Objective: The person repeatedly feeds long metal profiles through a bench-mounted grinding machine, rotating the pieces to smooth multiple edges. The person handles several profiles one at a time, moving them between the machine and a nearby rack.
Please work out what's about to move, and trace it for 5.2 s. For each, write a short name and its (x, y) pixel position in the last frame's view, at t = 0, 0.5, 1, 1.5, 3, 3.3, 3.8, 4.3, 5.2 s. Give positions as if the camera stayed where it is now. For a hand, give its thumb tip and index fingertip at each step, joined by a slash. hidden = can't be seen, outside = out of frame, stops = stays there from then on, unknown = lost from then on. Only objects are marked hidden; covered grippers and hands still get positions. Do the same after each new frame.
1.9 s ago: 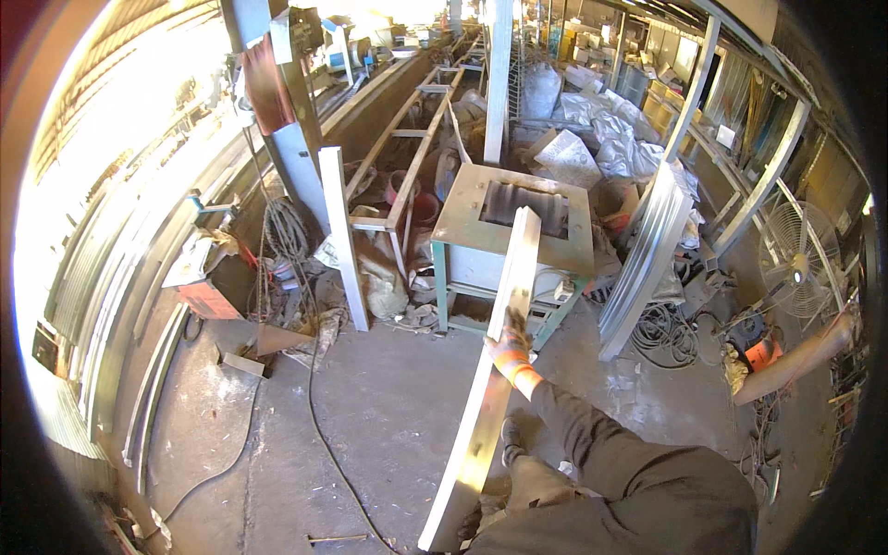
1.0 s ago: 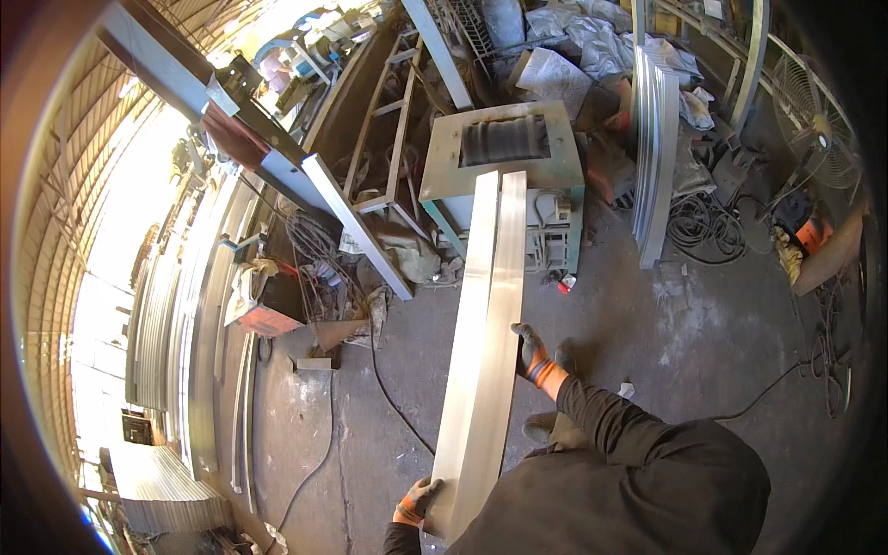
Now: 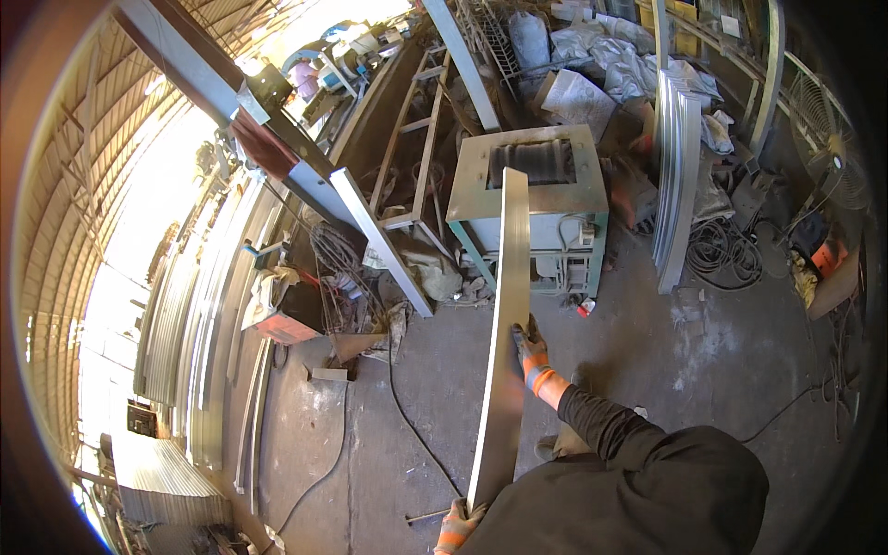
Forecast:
pair of long aluminium profiles: (509, 333) (524, 241) (541, 183) (543, 212) (540, 187) (544, 182) (542, 233) (527, 321) (379, 299)
left hand: (486, 506)/(468, 503) (501, 370)/(493, 385) (533, 233)/(533, 253) (532, 282)/(533, 302) (538, 239)/(547, 241) (525, 237)/(547, 235) (530, 326)/(543, 329) (496, 444)/(514, 447) (372, 297)/(329, 270)
right hand: (514, 325)/(526, 311) (516, 218)/(532, 200) (515, 139)/(525, 129) (520, 171)/(525, 159) (514, 144)/(521, 133) (522, 140)/(523, 127) (521, 198)/(522, 179) (503, 291)/(505, 267) (393, 357)/(395, 345)

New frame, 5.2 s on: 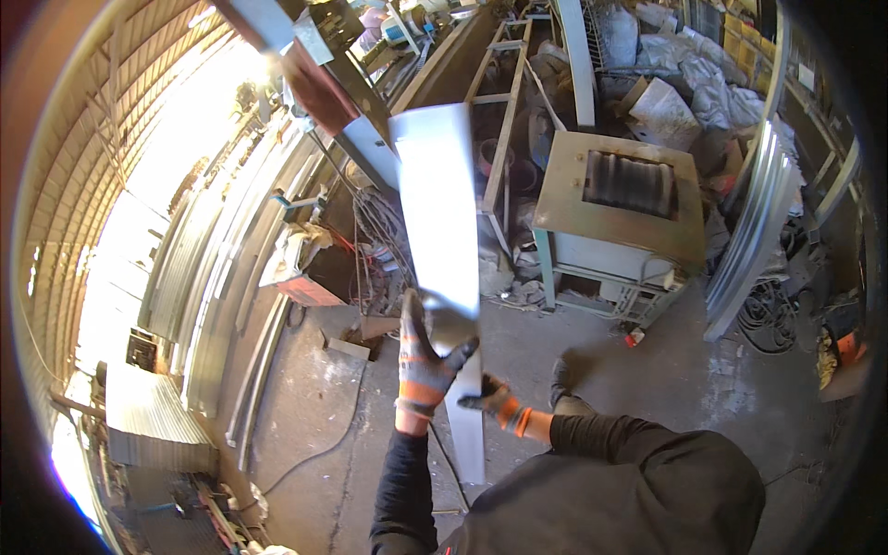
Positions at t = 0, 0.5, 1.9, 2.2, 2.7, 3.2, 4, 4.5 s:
pair of long aluminium profiles: (450, 316) (379, 266) (435, 232) stops
pair of long aluminium profiles: hidden hidden hidden hidden (771, 243) (775, 230) (766, 253) (733, 255)
left hand: (470, 345)/(413, 298) (398, 231)/(367, 222) (461, 224)/(448, 230) (564, 310)/(564, 303) (635, 336)/(642, 334) (668, 347)/(667, 336) (706, 353)/(683, 348) (675, 411)/(640, 393)
right hand: (461, 394)/(462, 377) (475, 309)/(473, 290) (580, 427)/(597, 436) (604, 451)/(611, 464) (699, 395)/(706, 389) (784, 211)/(805, 211) (777, 244)/(789, 222) (814, 235)/(804, 217)

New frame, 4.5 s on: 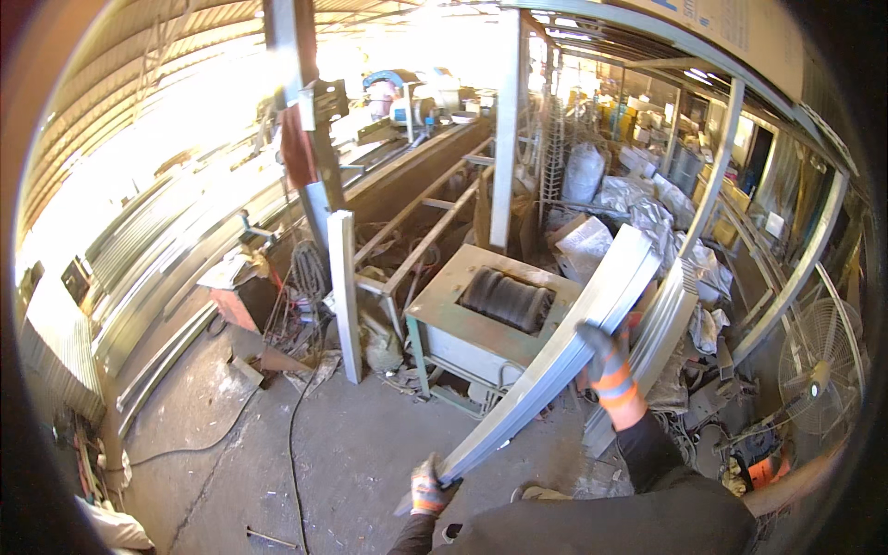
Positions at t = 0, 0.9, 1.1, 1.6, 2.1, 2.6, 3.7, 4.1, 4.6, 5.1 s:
pair of long aluminium profiles: (555, 364) (471, 275) (467, 286) (463, 312) (465, 340) (493, 320) (479, 361) (439, 400) (433, 384) (502, 321)
left hand: (466, 484)/(435, 457) (410, 419)/(388, 397) (417, 432)/(391, 410) (395, 467)/(374, 438) (376, 460)/(356, 427) (439, 393)/(428, 375) (417, 445)/(406, 427) (353, 510)/(342, 489) (333, 482)/(324, 469) (458, 364)/(469, 376)
right hand: (584, 332)/(581, 318) (463, 327)/(454, 326) (469, 324)/(462, 323) (457, 346)/(443, 349) (443, 341)/(464, 332) (496, 288)/(507, 276) (482, 324)/(491, 309) (428, 380)/(442, 365) (419, 367)/(435, 349) (506, 273)/(509, 262)

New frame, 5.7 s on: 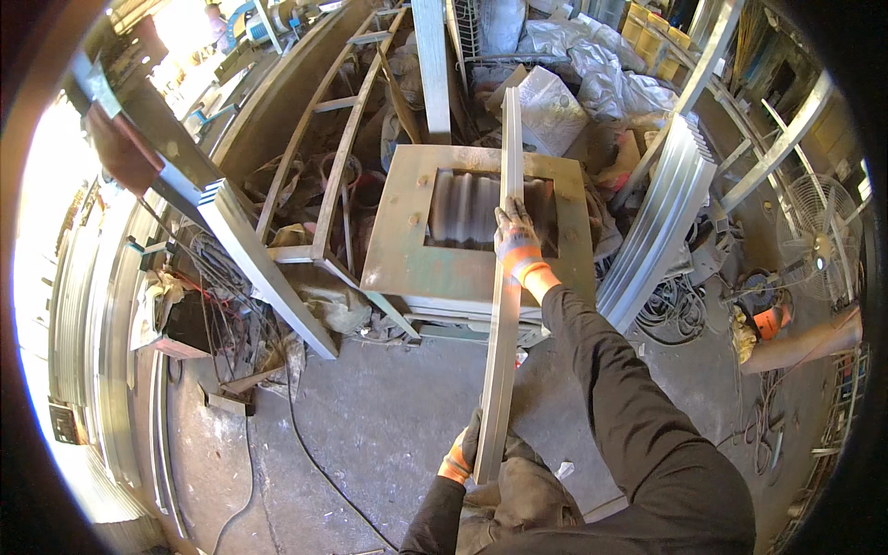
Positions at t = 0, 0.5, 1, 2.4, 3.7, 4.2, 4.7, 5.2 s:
pair of long aluminium profiles: (506, 284) (480, 418) (469, 405) (483, 412) (499, 228) (491, 316) (460, 463) (454, 485)
left hand: (473, 414)/(498, 427) (442, 529)/(463, 532) (438, 540)/(438, 533) (456, 542)/(456, 534) (493, 338)/(472, 341) (468, 462)/(453, 466) outside outside
right hand: (498, 231)/(501, 210) (469, 397)/(473, 370) (479, 386)/(479, 356) (463, 385)/(476, 355) (474, 155)/(490, 140) (470, 270)/(489, 237) (438, 425)/(462, 393) (431, 473)/(476, 437)

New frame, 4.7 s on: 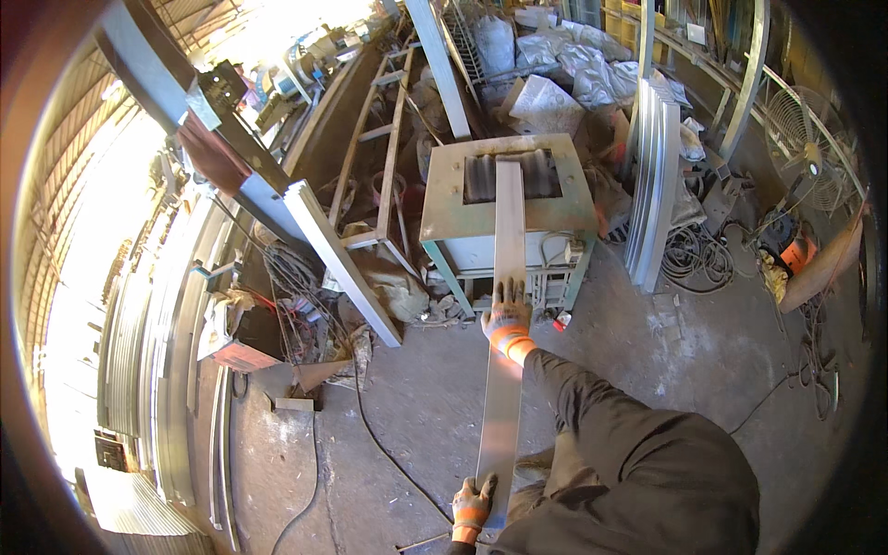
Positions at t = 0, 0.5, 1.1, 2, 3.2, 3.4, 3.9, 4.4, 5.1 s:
pair of long aluminium profiles: (508, 340) (505, 356) (503, 389) (502, 372) (518, 180) (517, 193) (517, 295) (505, 318) (513, 185)
left hand: (493, 478)/(479, 486) (475, 513)/(447, 518) (450, 515)/(459, 516) (482, 532)/(468, 520) (519, 244)/(517, 252) (519, 276)/(515, 283) (507, 426)/(502, 422) (479, 477)/(495, 467) (518, 256)/(512, 260)
right hand: (487, 312)/(501, 282) (485, 353)/(520, 327) (536, 364)/(518, 366) (506, 356)/(519, 336) (498, 148)/(505, 136) (499, 165)/(504, 151) (499, 270)/(506, 248) (498, 304)/(513, 269) (491, 150)/(503, 137)

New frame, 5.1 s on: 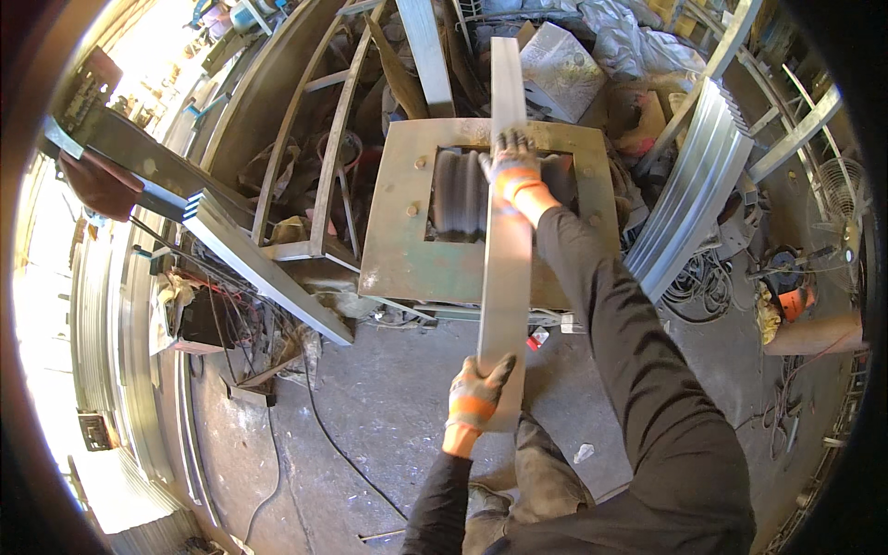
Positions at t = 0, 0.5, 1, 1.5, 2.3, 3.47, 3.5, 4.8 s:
pair of long aluminium profiles: (509, 233) (510, 308) (479, 458) (368, 455) (473, 528) (514, 286) (512, 295) (485, 308)
left hand: (498, 365)/(489, 360) (499, 453)/(481, 447) outside/(449, 549) outside outside (491, 401)/(488, 413) (490, 414)/(488, 424) (473, 466)/(463, 468)
right hand: (481, 154)/(503, 132) (489, 238)/(506, 207) (458, 422)/(481, 392) (390, 502)/(383, 484) outside/(435, 527) (493, 191)/(504, 164) (492, 203)/(503, 175) (483, 238)/(507, 203)

